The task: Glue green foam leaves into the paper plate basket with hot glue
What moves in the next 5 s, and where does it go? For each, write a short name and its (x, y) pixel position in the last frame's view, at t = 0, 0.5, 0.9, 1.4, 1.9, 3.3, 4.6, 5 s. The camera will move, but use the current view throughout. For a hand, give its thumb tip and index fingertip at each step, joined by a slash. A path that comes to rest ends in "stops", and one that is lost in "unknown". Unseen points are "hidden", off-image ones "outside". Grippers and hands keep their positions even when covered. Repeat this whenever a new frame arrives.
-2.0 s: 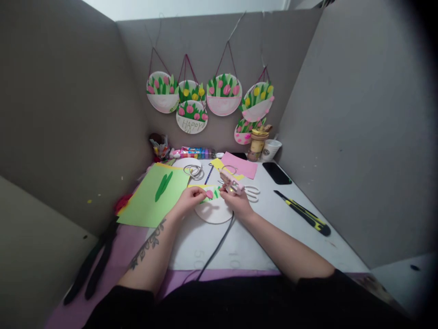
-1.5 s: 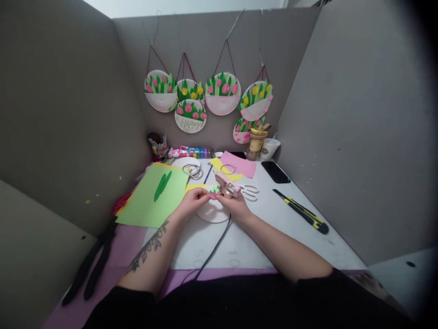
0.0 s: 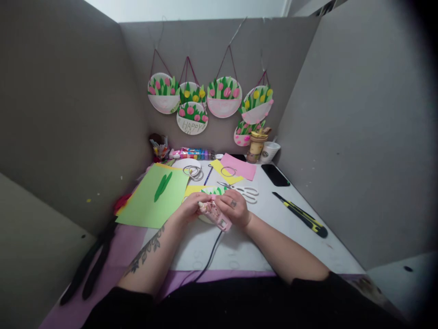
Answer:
pink hot glue gun: (215, 215) (232, 187) (231, 187) (230, 188) (227, 195) (228, 194) (241, 180) (240, 181)
small pink tulip cutout: (213, 197) (214, 194) (213, 196) (208, 192) (204, 192) (204, 191) (197, 195) (197, 199)
left hand: (212, 199)/(206, 203) (211, 195)/(209, 191) (212, 195)/(212, 197) (204, 193)/(205, 196) (200, 193)/(202, 194) (199, 192)/(200, 193) (195, 194)/(197, 197) (196, 198)/(196, 202)
right hand: (216, 205)/(213, 205) (220, 193)/(221, 189) unknown

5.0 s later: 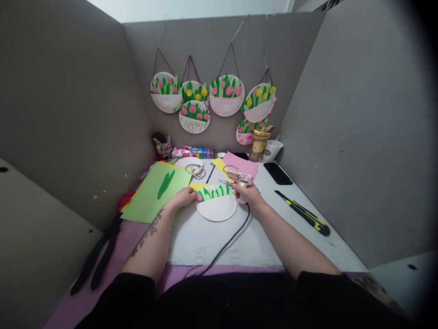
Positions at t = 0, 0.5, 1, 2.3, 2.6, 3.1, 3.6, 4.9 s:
left hand: (198, 196)/(198, 199) (198, 198)/(198, 202) (200, 200)/(196, 202) (189, 201)/(201, 201) (191, 201)/(201, 202) (201, 199)/(203, 198) (191, 197)/(200, 198) (199, 200)/(202, 200)

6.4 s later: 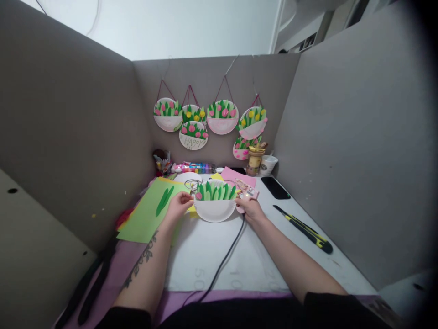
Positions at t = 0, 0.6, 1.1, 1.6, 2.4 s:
pink hot glue gun: (246, 193) (248, 192) (248, 193) (242, 192) (181, 177)
paper plate basket with green leaves: (215, 200) (216, 200) (166, 175) (191, 193) (194, 195)
small pink tulip cutout: (198, 196) (200, 195) (152, 184) (173, 195) hidden
left hand: (195, 200)/(190, 198) (199, 205)/(196, 203) (161, 191)/(158, 189) (179, 194)/(177, 193) (183, 194)/(184, 201)
right hand: (235, 200)/(238, 195) (236, 197)/(240, 193) (239, 195)/(242, 194) (238, 197)/(236, 192) (203, 219)/(197, 211)

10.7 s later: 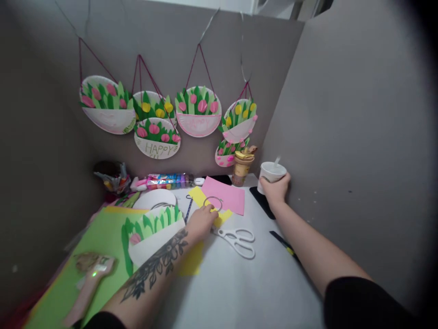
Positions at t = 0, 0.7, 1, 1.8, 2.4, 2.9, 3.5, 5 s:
white plastic cup: (272, 177) (258, 171) stops
L-shaped yellow paper strip: (209, 204) (209, 204) (205, 203) (210, 198) (212, 201) (213, 203) (228, 237) outside
left hand: (211, 222)/(216, 220) (200, 228)/(202, 230) (202, 213)/(204, 211) (212, 204)/(220, 197) (214, 218)/(215, 217) (208, 211)/(210, 212) (187, 250)/(185, 248) (138, 275)/(142, 270)
right hand: (261, 177)/(281, 170) (238, 186)/(241, 183) (215, 221)/(214, 216) (229, 213)/(224, 214) (229, 210)/(224, 205) (226, 211)/(224, 208) (227, 225)/(225, 224) (213, 263)/(209, 234)

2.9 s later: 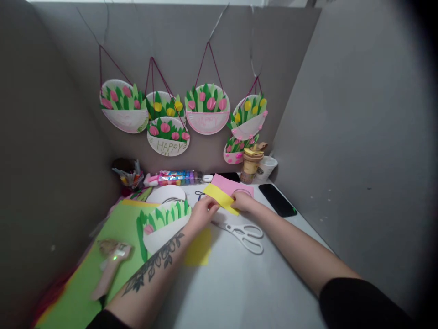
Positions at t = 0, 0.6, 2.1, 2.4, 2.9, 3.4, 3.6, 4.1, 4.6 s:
L-shaped yellow paper strip: (222, 198) (236, 228) (143, 303) outside (208, 317) outside outside (214, 325) (214, 302)
yellow paper rectangle: (199, 249) (199, 249) (199, 249) (199, 249) (199, 249) (199, 249) (194, 250) (215, 227) (250, 209)
left hand: (217, 206)/(218, 208) (197, 241)/(195, 239) (154, 260)/(157, 256) (177, 271)/(177, 263) (204, 285)/(200, 271) (215, 322)/(214, 311) (212, 311)/(212, 302) (204, 297)/(207, 290) (204, 271)/(210, 271)
right hand: (234, 207)/(233, 205) (235, 220)/(234, 219) (222, 256)/(218, 229) (231, 249)/(229, 220) (241, 230)/(240, 212) (208, 239)/(207, 222) (204, 241)/(202, 225) (227, 212)/(226, 211) (237, 222)/(237, 208)

